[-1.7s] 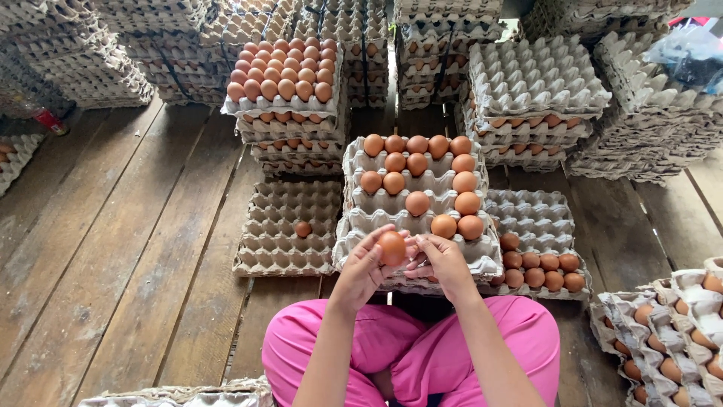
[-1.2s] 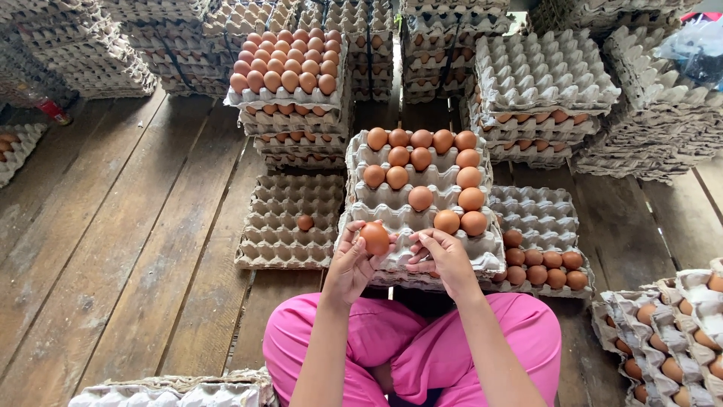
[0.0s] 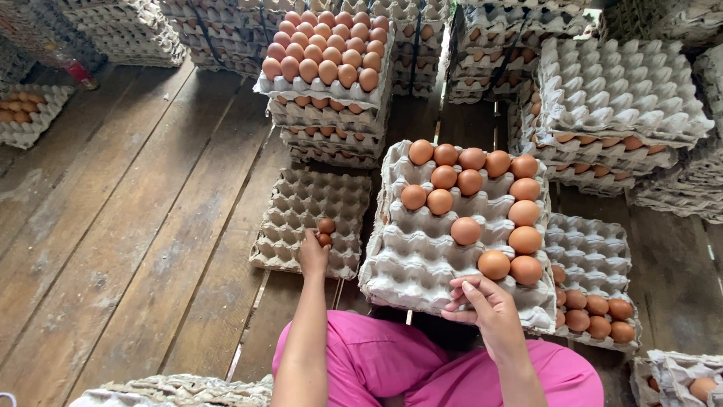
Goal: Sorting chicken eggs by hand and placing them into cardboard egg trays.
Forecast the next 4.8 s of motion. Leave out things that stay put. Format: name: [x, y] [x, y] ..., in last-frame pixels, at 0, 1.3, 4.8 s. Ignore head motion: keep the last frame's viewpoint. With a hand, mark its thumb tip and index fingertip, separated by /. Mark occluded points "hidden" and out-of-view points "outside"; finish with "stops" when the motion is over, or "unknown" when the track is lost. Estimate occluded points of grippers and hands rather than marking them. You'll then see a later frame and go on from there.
brown egg: [324, 240] [324, 239] [330, 254]
left hand: [326, 247]/[315, 232] [328, 247]/[317, 244] [471, 250]/[476, 218]

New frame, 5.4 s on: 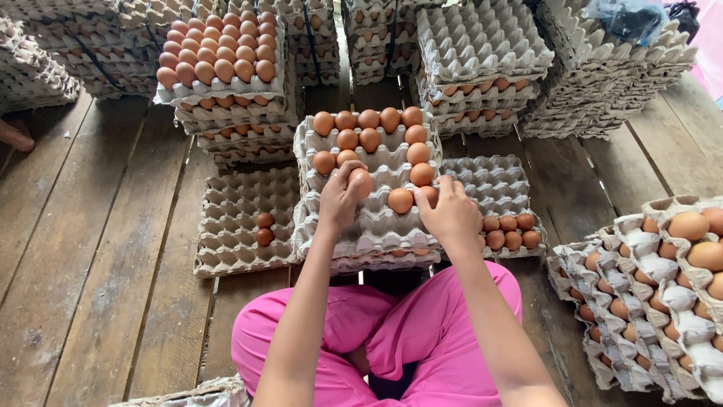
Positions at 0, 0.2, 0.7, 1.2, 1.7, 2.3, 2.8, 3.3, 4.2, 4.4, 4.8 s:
brown egg: [359, 182] [345, 183] [324, 179] [326, 178] [319, 182] [320, 190] [320, 191] [322, 194] [316, 205] [320, 208] [314, 207]
brown egg: [421, 174] [421, 174] [419, 171] [432, 171] [433, 169] [436, 168] [446, 171] [435, 171] [461, 171] [424, 164] [322, 179]
left hand: [362, 178]/[366, 169] [336, 174]/[355, 172] [307, 171]/[323, 163] [308, 170]/[320, 156] [301, 174]/[314, 168] [308, 177]/[326, 174] [297, 175]/[308, 182] [305, 176]/[300, 177] [314, 187]/[306, 158] [319, 190]/[317, 155] [312, 185]/[312, 157]
right hand: [418, 194]/[437, 187] [412, 187]/[435, 181] [407, 181]/[431, 174] [437, 171]/[430, 156] [437, 172]/[443, 157] [448, 167]/[447, 150] [445, 168]/[449, 153] [422, 179]/[442, 153] [475, 165]/[468, 161] [418, 165]/[424, 145] [318, 185]/[331, 174]

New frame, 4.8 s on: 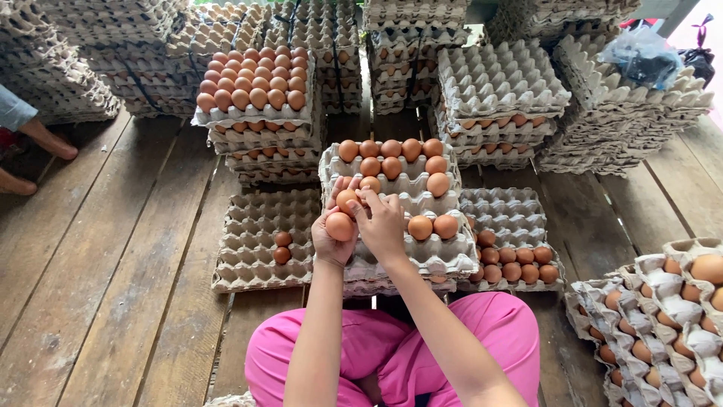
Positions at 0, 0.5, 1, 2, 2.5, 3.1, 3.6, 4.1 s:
brown egg: [340, 226] [356, 219] [392, 202] [534, 193] [487, 216] stops
right hand: [344, 206]/[356, 196] [348, 230]/[366, 204] [408, 205]/[397, 183] [520, 208]/[536, 194] [477, 234]/[483, 218] [492, 217]/[497, 207] [451, 218]/[452, 205] [450, 228]/[452, 200]

